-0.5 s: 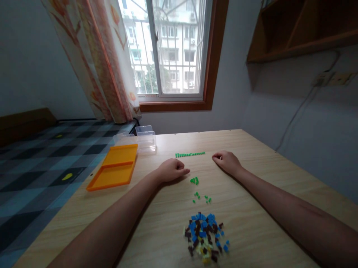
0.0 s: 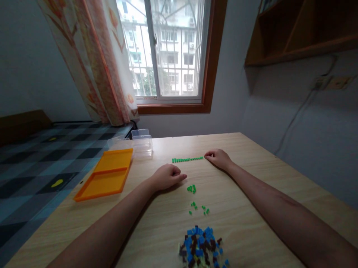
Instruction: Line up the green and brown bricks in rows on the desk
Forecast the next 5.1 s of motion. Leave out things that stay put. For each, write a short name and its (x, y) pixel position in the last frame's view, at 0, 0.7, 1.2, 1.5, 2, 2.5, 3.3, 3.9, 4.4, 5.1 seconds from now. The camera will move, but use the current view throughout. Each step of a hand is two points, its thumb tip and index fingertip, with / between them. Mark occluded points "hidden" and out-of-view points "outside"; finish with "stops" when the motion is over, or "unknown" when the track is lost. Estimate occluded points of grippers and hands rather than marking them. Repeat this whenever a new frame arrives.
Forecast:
small green brick: hidden hidden hidden hidden (192, 186) (195, 177) (195, 177) (200, 175) (202, 172) (209, 159)
small green brick: hidden hidden hidden hidden (191, 186) (194, 178) stops
left hand: (186, 176)/(172, 181) (186, 176)/(172, 180) (186, 177)/(172, 180) (186, 180)/(173, 183) (186, 185)/(174, 185) stops
right hand: (206, 157)/(205, 157) (206, 157)/(205, 158) (206, 157)/(205, 157) (200, 168)/(200, 169) (195, 185)/(192, 185) (195, 169)/(191, 171) (200, 176)/(196, 177) (202, 176)/(199, 176) (203, 172)/(203, 172) (210, 159)/(209, 159)

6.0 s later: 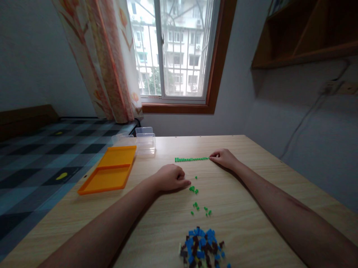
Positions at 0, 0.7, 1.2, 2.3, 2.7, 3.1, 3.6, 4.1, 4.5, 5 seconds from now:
small green brick: (196, 178) (196, 178) (196, 178) (211, 158) stops
left hand: (188, 183)/(176, 184) (189, 183)/(177, 185) (189, 183)/(176, 185) (188, 183)/(176, 184) (188, 183)/(176, 184) (188, 184)/(177, 185) (188, 187)/(177, 185) (191, 190)/(188, 187) (191, 191)/(191, 189) (189, 189)/(186, 185)
right hand: (211, 158)/(210, 158) (205, 164)/(204, 165) (198, 178)/(196, 179) (213, 158)/(211, 159) (213, 158)/(211, 159) (205, 165)/(204, 165) (197, 188)/(193, 189) (201, 183)/(198, 184) (200, 183)/(197, 184) (200, 186)/(198, 184)

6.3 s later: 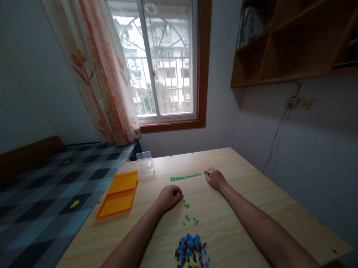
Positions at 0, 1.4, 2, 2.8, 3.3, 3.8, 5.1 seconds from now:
small green brick: (184, 201) (184, 201) (184, 201) (193, 192) (199, 183) (205, 174) (205, 174)
right hand: (206, 174)/(204, 175) (204, 177)/(200, 177) (189, 202)/(185, 204) (197, 192)/(193, 192) (201, 183)/(200, 185) (207, 173)/(206, 175) (207, 174)/(206, 176)

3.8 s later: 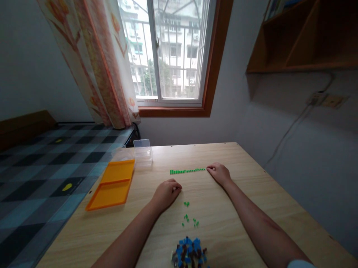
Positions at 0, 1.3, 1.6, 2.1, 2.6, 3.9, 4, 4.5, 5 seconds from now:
small green brick: (181, 188) (180, 189) (180, 191) (181, 190) (187, 188) (209, 170) stops
left hand: (178, 189)/(181, 192) (179, 189)/(181, 191) (176, 189)/(180, 190) (172, 186)/(178, 185) (173, 187)/(178, 186) (173, 189)/(179, 188) (174, 189)/(179, 188) (174, 189)/(180, 188) (181, 198)/(183, 197)
right hand: (208, 168)/(207, 169) (209, 169)/(207, 171) (206, 171)/(203, 172) (185, 192)/(181, 192) (189, 189)/(187, 190) (210, 169)/(209, 170) (210, 169)/(209, 170) (210, 169)/(209, 170) (201, 182)/(200, 183)

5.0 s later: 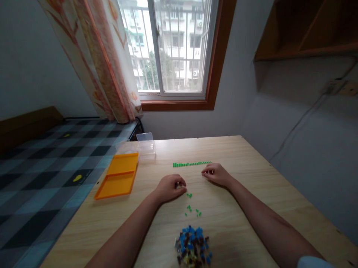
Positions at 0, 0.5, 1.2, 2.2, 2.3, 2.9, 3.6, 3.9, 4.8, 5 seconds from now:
small green brick: (191, 195) (191, 194) (201, 185) (209, 169) (215, 163) stops
small green brick: (188, 194) (189, 194) (185, 187) (185, 183) (185, 184) (186, 185) (187, 186) (186, 186) (218, 157) (217, 161)
left hand: (184, 190)/(185, 188) (189, 196)/(191, 195) (183, 189)/(185, 189) (181, 185)/(186, 186) (180, 185)/(186, 186) (183, 187)/(186, 187) (183, 189)/(187, 187) (182, 182)/(182, 181) (182, 178)/(181, 181) (182, 178)/(181, 181)
right hand: (204, 174)/(202, 175) (196, 196)/(191, 196) (206, 185)/(202, 187) (210, 169)/(209, 171) (216, 163)/(214, 163) (215, 162)/(214, 162) (211, 161)/(210, 162) (193, 182)/(189, 182) (220, 156)/(219, 157) (219, 161)/(218, 162)

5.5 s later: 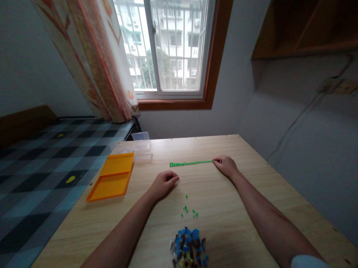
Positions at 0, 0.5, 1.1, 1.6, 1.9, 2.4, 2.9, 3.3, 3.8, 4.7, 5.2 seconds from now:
small green brick: (186, 197) (186, 197) (186, 197) (189, 197) (191, 186) (217, 159) (214, 161) stops
left hand: (179, 178)/(178, 182) (178, 178)/(178, 182) (179, 178)/(178, 181) (179, 179)/(179, 182) (179, 178)/(178, 182) (179, 179)/(178, 182) (179, 179)/(178, 182) (179, 179)/(178, 183) (185, 203)/(184, 201) (182, 204)/(181, 202) (181, 204)/(181, 202)
right hand: (215, 161)/(213, 162) (214, 162)/(213, 162) (192, 194)/(185, 196) (190, 198)/(189, 198) (193, 186)/(192, 186) (218, 159)/(217, 160) (215, 161)/(215, 162) (215, 161)/(215, 161) (202, 186)/(203, 186) (192, 209)/(187, 211) (193, 208)/(187, 210)

